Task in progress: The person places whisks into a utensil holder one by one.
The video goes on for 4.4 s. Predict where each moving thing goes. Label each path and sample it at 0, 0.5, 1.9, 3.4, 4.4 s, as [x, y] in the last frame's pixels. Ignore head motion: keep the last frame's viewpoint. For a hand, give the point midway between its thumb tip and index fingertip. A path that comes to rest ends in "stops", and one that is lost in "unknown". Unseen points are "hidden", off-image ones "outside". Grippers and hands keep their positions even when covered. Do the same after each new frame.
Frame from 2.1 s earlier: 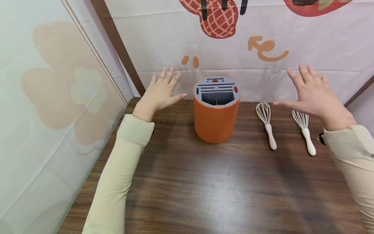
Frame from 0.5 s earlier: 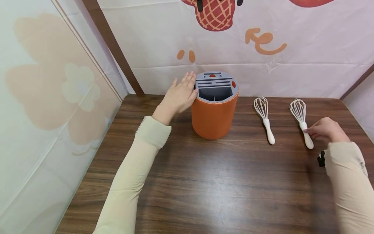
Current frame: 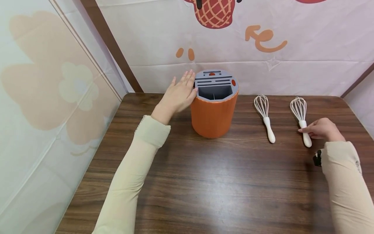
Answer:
white wire whisk: [302, 121] [302, 120] [310, 121] [309, 117] [304, 106]
right hand: [292, 134] [293, 128] [297, 127] [295, 124] [289, 113]

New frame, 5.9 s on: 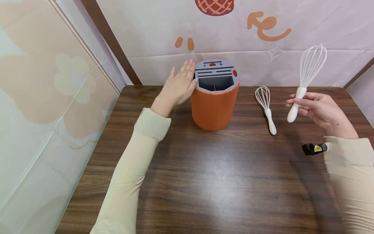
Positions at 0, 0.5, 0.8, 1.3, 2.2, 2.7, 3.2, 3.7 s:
white wire whisk: [303, 86] [302, 83] [301, 81] [300, 78] [291, 71] [283, 69] [274, 67] [268, 65]
right hand: [285, 99] [284, 96] [283, 95] [281, 94] [272, 89] [264, 86] [256, 85] [250, 83]

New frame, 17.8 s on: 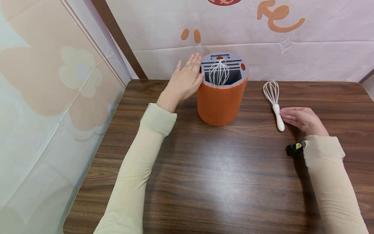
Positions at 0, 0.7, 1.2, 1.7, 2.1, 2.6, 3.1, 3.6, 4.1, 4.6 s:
white wire whisk: [275, 105] [276, 105] [282, 104] [285, 103] [287, 103] [288, 104] [291, 104] stops

